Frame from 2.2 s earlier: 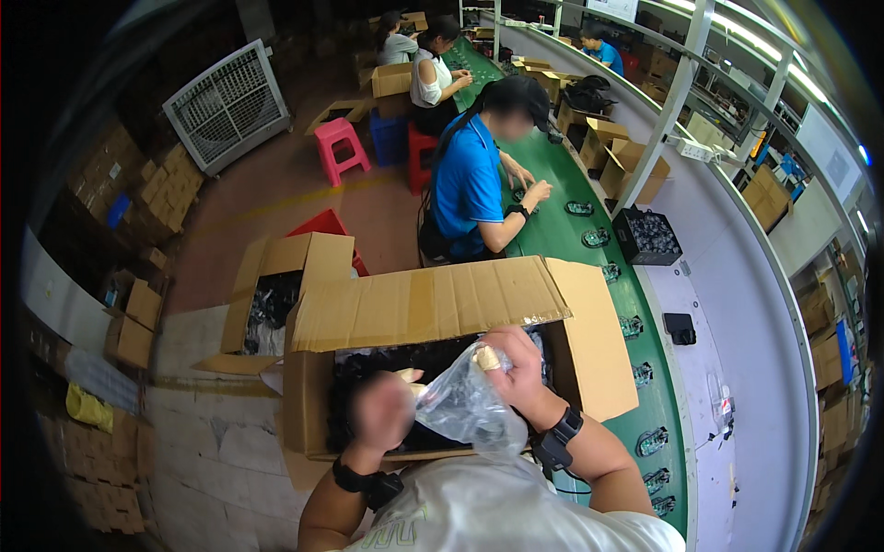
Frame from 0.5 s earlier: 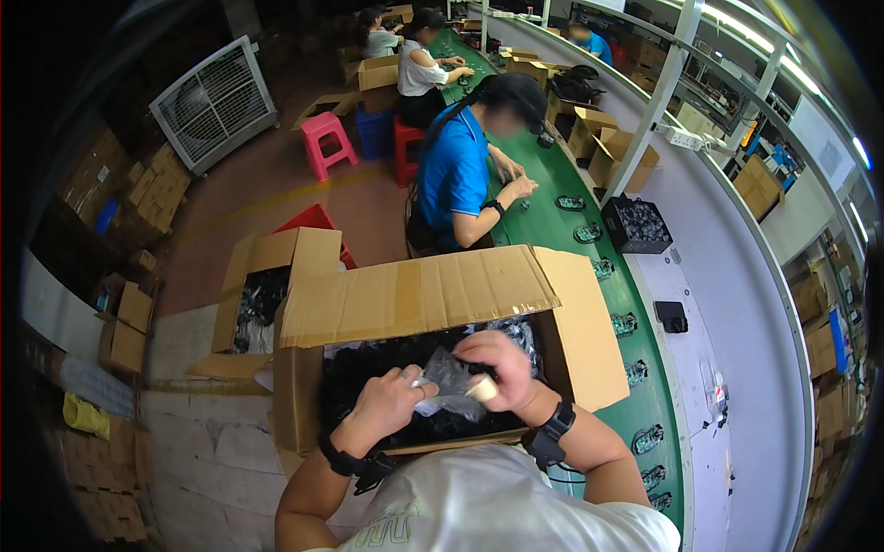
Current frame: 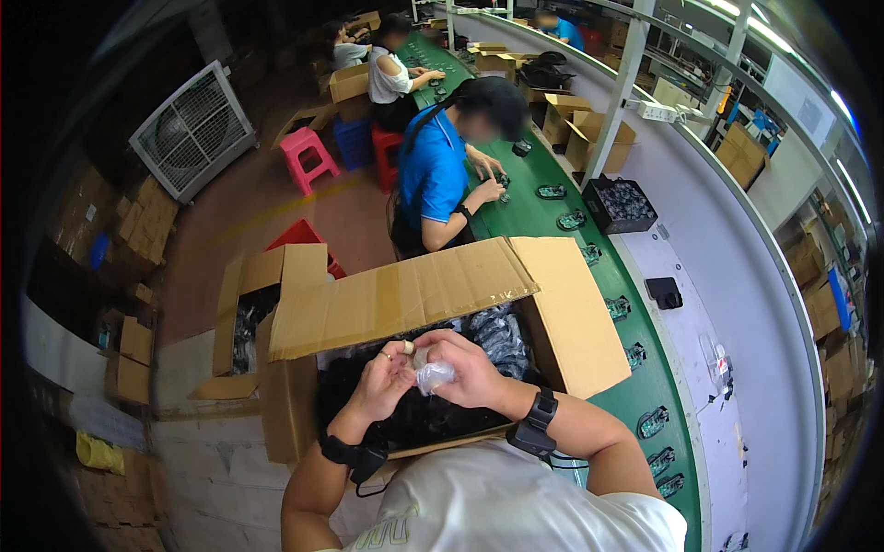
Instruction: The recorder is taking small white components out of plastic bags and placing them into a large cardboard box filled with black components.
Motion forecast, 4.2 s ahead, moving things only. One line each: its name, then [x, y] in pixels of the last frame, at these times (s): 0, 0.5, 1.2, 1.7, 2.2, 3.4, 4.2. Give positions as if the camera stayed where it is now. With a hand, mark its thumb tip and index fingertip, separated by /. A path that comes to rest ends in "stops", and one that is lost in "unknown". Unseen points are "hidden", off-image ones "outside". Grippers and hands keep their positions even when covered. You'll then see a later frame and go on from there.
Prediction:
crumpled clear plastic bags: [434, 374] [423, 418] [439, 372] [455, 368] [449, 365] [457, 342] [452, 337]
clear plastic parts bag: hidden hidden [404, 378] [407, 373] [409, 378] [404, 349] [425, 379]
left hand: [419, 369]/[415, 352] [399, 326]/[393, 311] [403, 368]/[406, 367] [390, 370]/[393, 363] [387, 375]/[388, 369] [364, 345]/[361, 345] [377, 388]/[367, 387]
right hand: [430, 382]/[428, 361] [436, 422]/[428, 409] [436, 374]/[422, 331] [446, 364]/[434, 362] [443, 366]/[431, 354] [459, 336]/[445, 321] [451, 341]/[443, 324]

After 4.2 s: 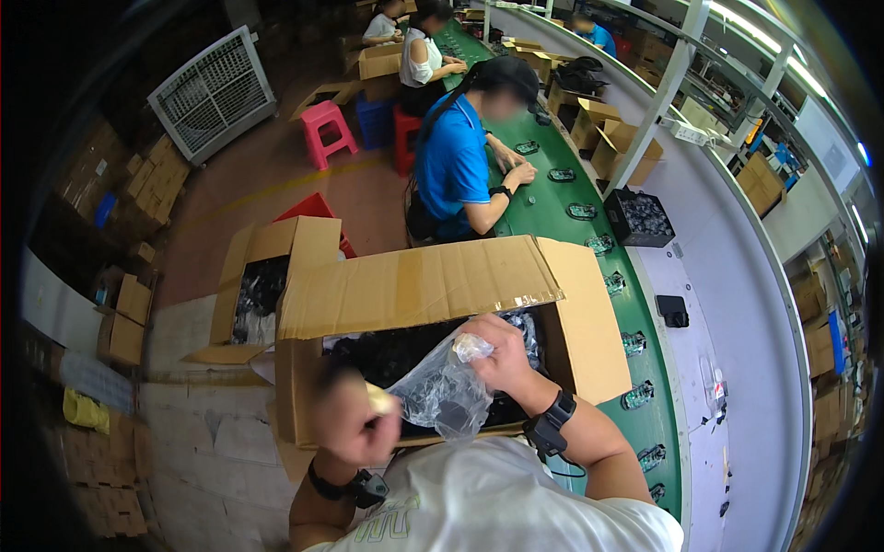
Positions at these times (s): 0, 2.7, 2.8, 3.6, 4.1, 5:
crumpled clear plastic bags: [471, 346] [431, 395] [432, 393] [444, 350] [455, 336] [448, 339]
clear plastic parts bag: hidden [411, 320] [407, 324] [420, 360] [420, 344] [406, 321]
left hand: [395, 399]/[385, 400] [407, 323]/[408, 308] [405, 326]/[404, 313] [416, 368]/[414, 333] [407, 360]/[398, 354] [384, 337]/[375, 336]
right hand: [469, 350]/[463, 332] [431, 413]/[414, 401] [433, 404]/[418, 394] [433, 350]/[423, 338] [454, 338]/[439, 325] [445, 333]/[433, 317]

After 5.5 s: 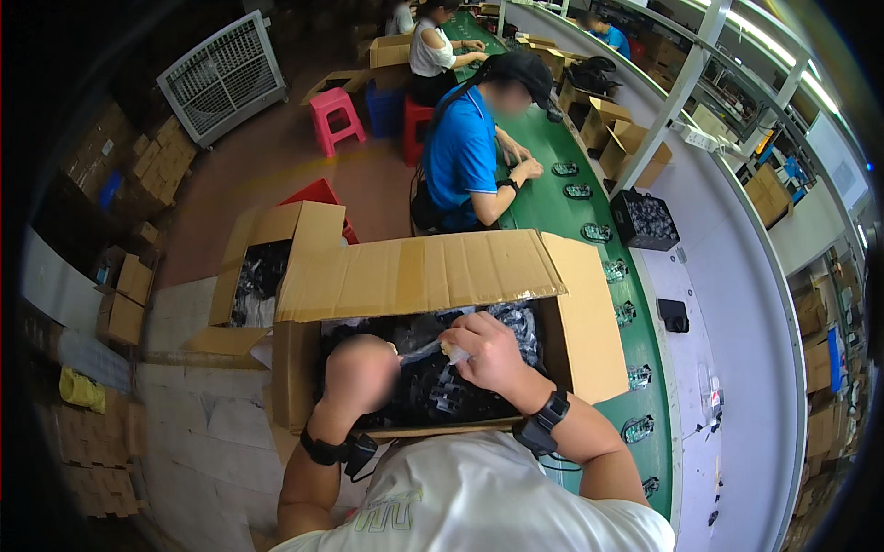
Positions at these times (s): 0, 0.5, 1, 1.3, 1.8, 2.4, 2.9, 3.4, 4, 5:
crumpled clear plastic bags: [456, 353] [483, 339] [434, 341] [462, 390] [460, 346] [475, 328] [448, 339] hidden hidden hidden
clear plastic parts bag: [418, 345] [472, 373] hidden hidden hidden hidden hidden hidden hidden hidden
left hand: [399, 363]/[389, 360] [454, 389]/[446, 380] [442, 346]/[426, 320] [450, 403]/[444, 389] [416, 370]/[421, 359] [432, 300]/[431, 280] [418, 335]/[422, 323] [412, 352]/[413, 338] [396, 341]/[398, 335] [376, 314]/[380, 312]
right hand: [462, 363]/[448, 347] [465, 341]/[458, 328] [466, 351]/[435, 330] [462, 330]/[431, 331] [452, 344]/[443, 333] [465, 324]/[470, 318] [430, 352]/[440, 327] [445, 342]/[435, 333] [449, 330]/[447, 326] [448, 329]/[443, 322]

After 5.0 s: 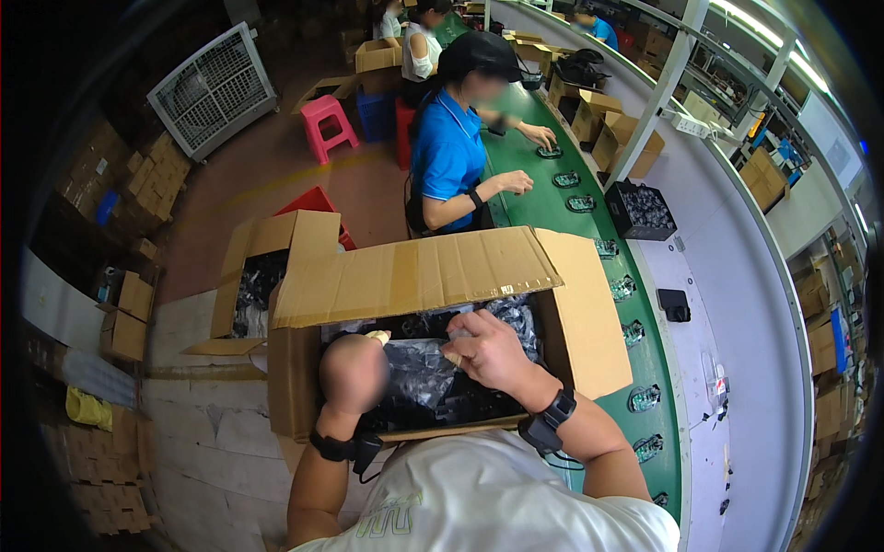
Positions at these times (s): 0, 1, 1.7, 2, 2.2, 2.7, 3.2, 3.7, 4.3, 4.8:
crumpled clear plastic bags: hidden [477, 313] [457, 354] [429, 330] [430, 330] [417, 374] [418, 361] [411, 404] [412, 389] [441, 354]
clear plastic parts bag: [416, 367] [457, 366] hidden hidden hidden hidden hidden hidden hidden hidden
left hand: [378, 344]/[382, 342] [377, 344]/[376, 347] [455, 351]/[439, 310] [429, 341]/[413, 311] [435, 347]/[422, 316] [421, 367]/[437, 345] [391, 339]/[409, 326] [415, 251]/[413, 240] [385, 289]/[383, 274] [418, 356]/[416, 342]
right hand: [452, 355]/[447, 349] [460, 327]/[458, 314] [456, 334]/[430, 304] [447, 360]/[443, 344] [431, 375]/[424, 355] [420, 408]/[403, 339] [420, 376]/[412, 361] [421, 416]/[410, 399] [416, 397]/[414, 384] [436, 360]/[423, 342]

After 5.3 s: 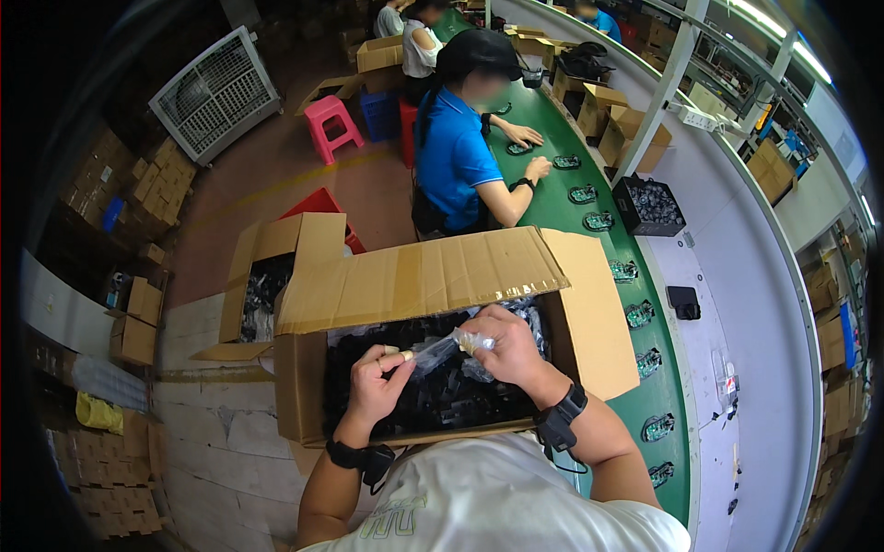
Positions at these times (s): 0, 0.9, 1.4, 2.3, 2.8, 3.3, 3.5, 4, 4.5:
crumpled clear plastic bags: [477, 344] [480, 333] [480, 322] [438, 353] [442, 383] [444, 408] [439, 388] [439, 379] [462, 346]
clear plastic parts bag: [434, 355] [427, 348] [471, 356] hidden hidden hidden hidden hidden hidden
clear plastic parts bag: hidden hidden hidden hidden hidden hidden [427, 308] [417, 365] [406, 345]
left hand: [413, 365]/[407, 360] [403, 355]/[388, 359] [473, 357]/[464, 333] [440, 350]/[436, 320] [432, 296]/[429, 282] [446, 296]/[441, 279] [435, 318]/[433, 296] [406, 332]/[415, 335] [371, 327]/[371, 321]
right hand: [473, 348]/[463, 333] [478, 337]/[470, 317] [478, 322]/[463, 311] [428, 379]/[421, 339] [439, 413]/[436, 411] [441, 424]/[438, 412] [438, 404]/[438, 393] [425, 383]/[410, 328] [454, 343]/[453, 332]

